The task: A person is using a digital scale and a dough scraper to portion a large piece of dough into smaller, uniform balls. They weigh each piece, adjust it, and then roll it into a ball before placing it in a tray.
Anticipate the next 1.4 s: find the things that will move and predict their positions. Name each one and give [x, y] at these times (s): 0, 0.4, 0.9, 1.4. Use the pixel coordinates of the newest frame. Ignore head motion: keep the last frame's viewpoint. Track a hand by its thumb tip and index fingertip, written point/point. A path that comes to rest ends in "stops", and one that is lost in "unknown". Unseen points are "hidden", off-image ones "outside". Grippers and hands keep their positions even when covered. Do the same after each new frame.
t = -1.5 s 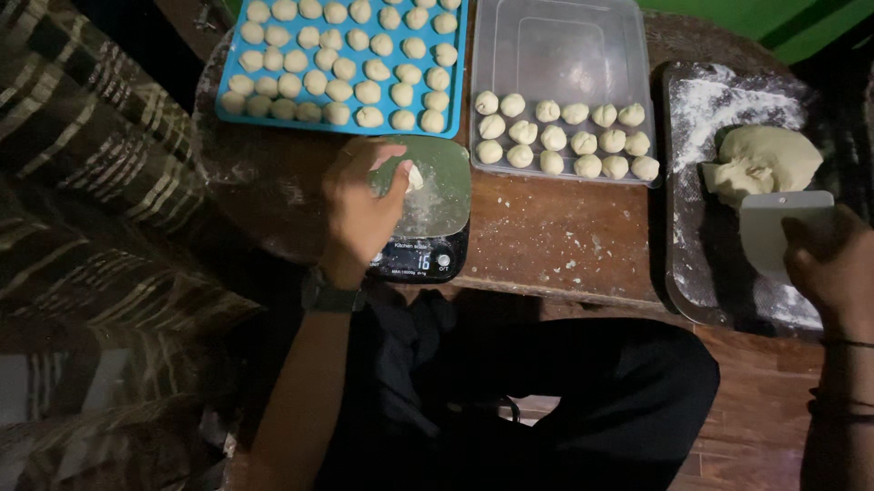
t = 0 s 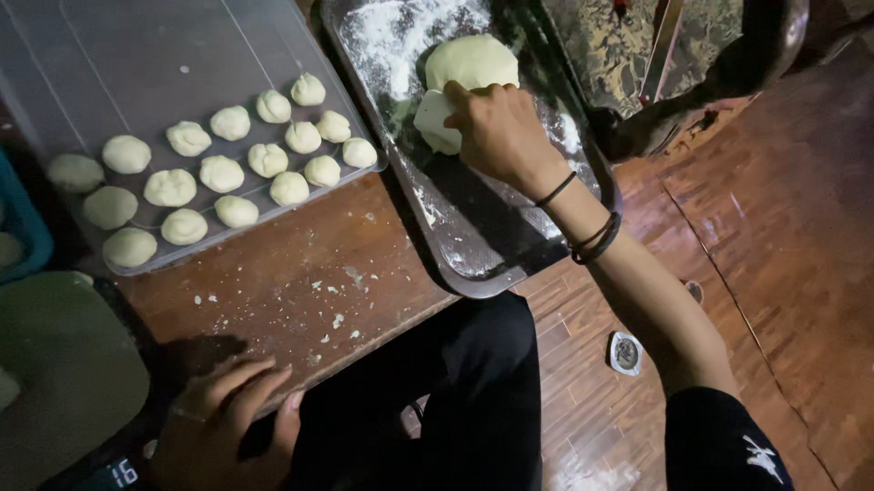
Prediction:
white plastic dough scraper: [440, 120] [453, 125] [481, 197] [501, 180]
small sliver of dough: hidden hidden [455, 230] [296, 311]
left hand: [293, 398]/[284, 379] [290, 399]/[285, 386] [413, 321]/[386, 285] [286, 324]/[277, 304]
right hand: [458, 123]/[459, 116] [461, 131]/[462, 112] [497, 214]/[493, 163] [525, 209]/[531, 140]

